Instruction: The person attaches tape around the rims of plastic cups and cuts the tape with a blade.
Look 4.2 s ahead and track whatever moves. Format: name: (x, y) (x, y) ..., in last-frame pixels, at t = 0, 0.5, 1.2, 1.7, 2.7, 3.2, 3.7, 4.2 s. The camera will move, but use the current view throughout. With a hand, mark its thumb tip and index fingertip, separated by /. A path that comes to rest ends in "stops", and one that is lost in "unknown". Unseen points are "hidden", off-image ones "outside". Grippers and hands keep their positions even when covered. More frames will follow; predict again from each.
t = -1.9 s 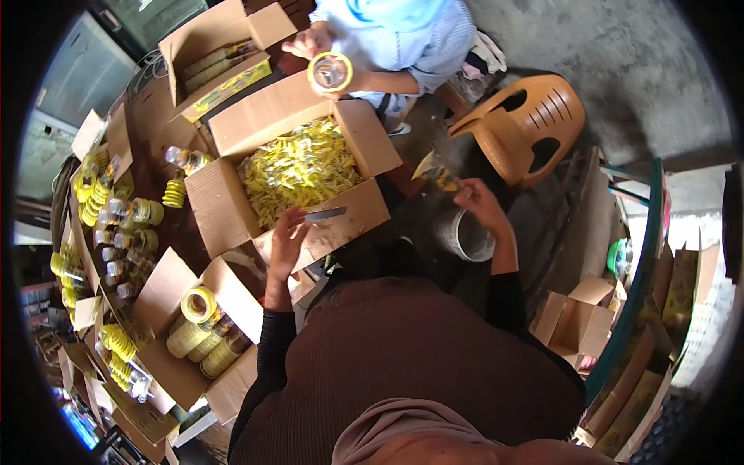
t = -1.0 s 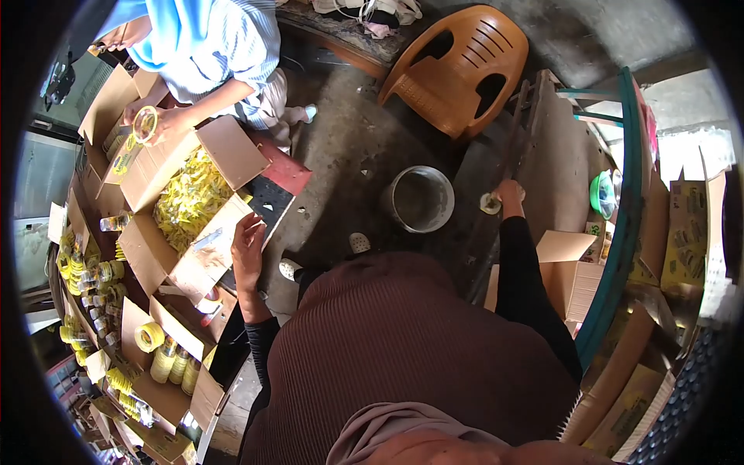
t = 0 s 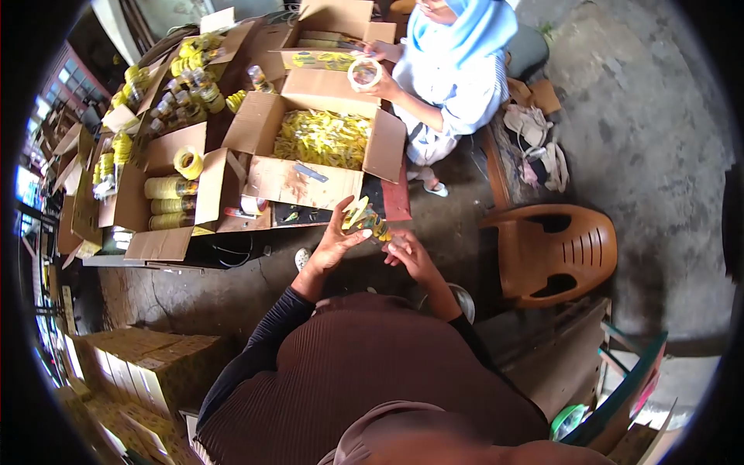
clear plastic cup with yellow rim: (365, 221) (292, 199) (259, 190) (267, 164) (285, 152) (289, 149) (304, 149) (310, 145)
left hand: (370, 231)/(354, 193) (303, 210)/(284, 172) (267, 209)/(270, 180) (269, 173)/(262, 156) (288, 164)/(273, 143) (298, 159)/(280, 135) (309, 164)/(301, 140) (311, 162)/(303, 139)
right hand: (391, 244)/(388, 231) (329, 199)/(328, 190) (259, 172)/(262, 167) (269, 149)/(274, 146) (332, 131)/(338, 131) (303, 124)/(311, 118) (304, 138)/(309, 131) (308, 126)/(313, 129)

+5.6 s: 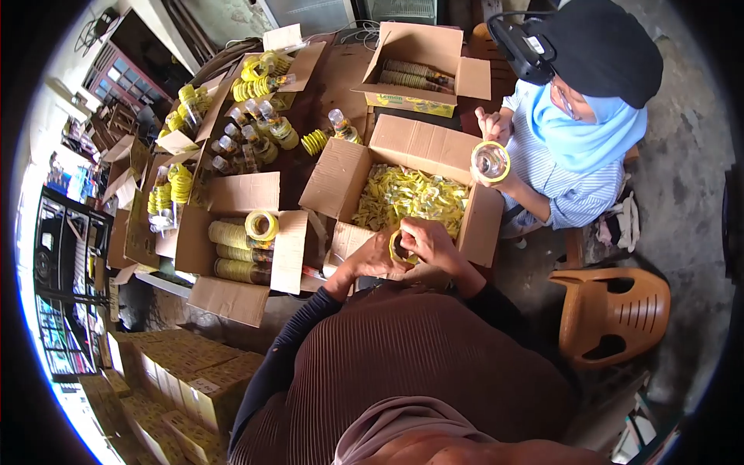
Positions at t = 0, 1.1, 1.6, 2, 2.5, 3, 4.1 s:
clear plastic cup with yellow rim: (401, 248) (399, 228) (393, 236) (375, 232) (384, 237) (392, 252) (376, 229)
left hand: (410, 266)/(409, 239) (419, 240)/(406, 217) (405, 241)/(389, 222) (387, 245)/(366, 213) (395, 249)/(376, 219) (399, 260)/(387, 238) (389, 242)/(364, 212)
right hand: (400, 238)/(409, 232) (419, 192)/(412, 201) (434, 193)/(429, 201) (411, 213)/(416, 214) (400, 218)/(411, 214) (395, 242)/(400, 235) (431, 211)/(436, 212)

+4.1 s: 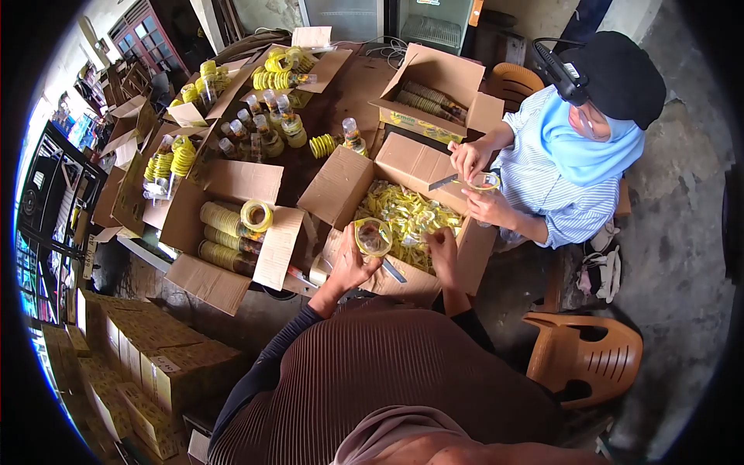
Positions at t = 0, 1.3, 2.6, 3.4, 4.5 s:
clear plastic cup with yellow rim: (372, 238) (376, 261) (366, 249) (374, 261) (395, 253)
left hand: (382, 254)/(363, 220) (376, 280)/(380, 246) (372, 270)/(374, 235) (376, 248)/(376, 233) (394, 249)/(398, 233)
right hand: (425, 232)/(430, 234) (382, 251)/(392, 247) (400, 253)/(378, 235) (368, 270)/(373, 254) (387, 258)/(394, 255)

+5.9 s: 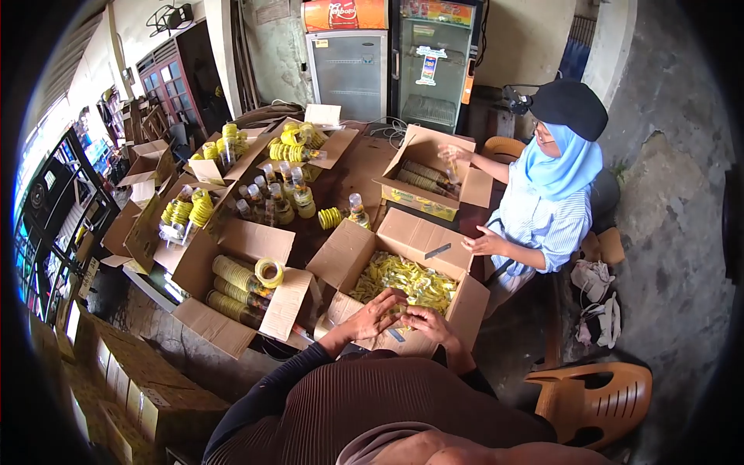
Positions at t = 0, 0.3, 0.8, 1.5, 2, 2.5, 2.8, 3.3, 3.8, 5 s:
clear plastic cup with yellow rim: (395, 309) (388, 312) (393, 317) (390, 312) (392, 315) (384, 311) (372, 308) (388, 312) (395, 327) (414, 323)
left hand: (401, 313)/(406, 301) (391, 321)/(392, 310) (396, 322)/(399, 318) (392, 321)/(395, 318) (400, 322)/(395, 280) (390, 319)/(381, 285) (382, 318)/(372, 285) (396, 322)/(389, 289) (404, 345)/(395, 295) (415, 330)/(418, 307)
right hand: (402, 315)/(401, 319) (407, 313)/(408, 311) (400, 316)/(409, 318) (400, 309)/(406, 314) (404, 308)/(407, 316) (396, 309)/(399, 298) (392, 268)/(396, 236) (392, 315)/(403, 304) (405, 323)/(412, 317) (438, 303)/(438, 312)

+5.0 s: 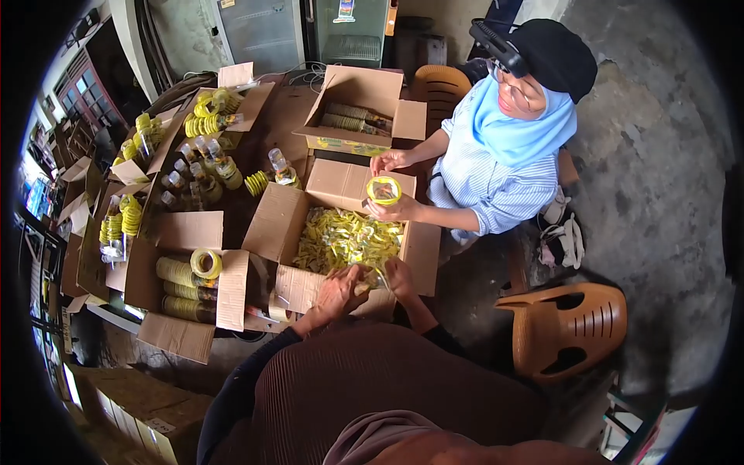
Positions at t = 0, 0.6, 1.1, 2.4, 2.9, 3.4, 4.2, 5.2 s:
clear plastic cup with yellow rim: (364, 282) (354, 276) (331, 275) (288, 285) (277, 283) (305, 265) (318, 280) (329, 284)
left hand: (366, 292)/(363, 266) (363, 293)/(357, 255) (346, 288)/(329, 253) (302, 289)/(279, 262) (295, 291)/(265, 263) (322, 274)/(295, 242) (330, 294)/(320, 252) (335, 308)/(316, 260)
right hand: (385, 256)/(388, 264) (364, 250)/(368, 250) (381, 251)/(384, 251) (348, 290)/(346, 275) (346, 293)/(348, 276) (340, 270)/(340, 264) (340, 274)/(332, 269) (345, 276)/(343, 268)

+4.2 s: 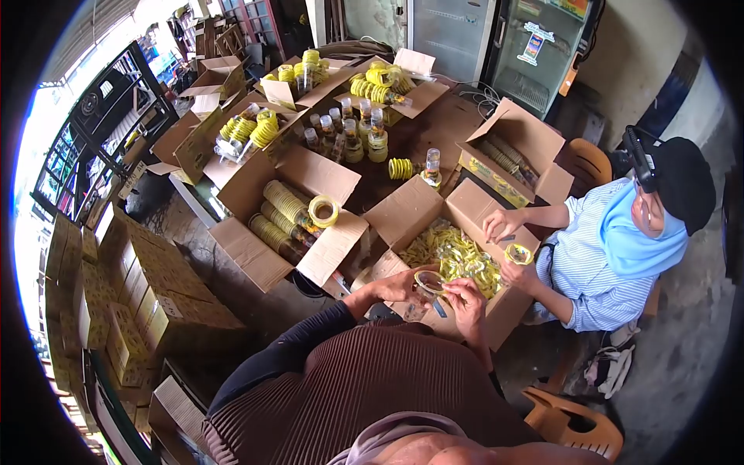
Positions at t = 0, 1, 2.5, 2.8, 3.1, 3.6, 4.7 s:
clear plastic cup with yellow rim: (427, 285) (431, 293) (425, 267) (426, 270) (433, 285) (426, 277) (423, 278)
left hand: (431, 303)/(440, 262) (422, 316)/(432, 267) (437, 277)/(427, 255) (439, 280)/(424, 256) (443, 297)/(433, 267) (433, 294)/(425, 256) (434, 281)/(435, 275)
right hand: (448, 290)/(445, 283) (448, 294)/(450, 286) (452, 289)/(454, 283) (450, 292)/(454, 282) (453, 288)/(457, 278) (444, 304)/(448, 303) (443, 288)/(448, 286)

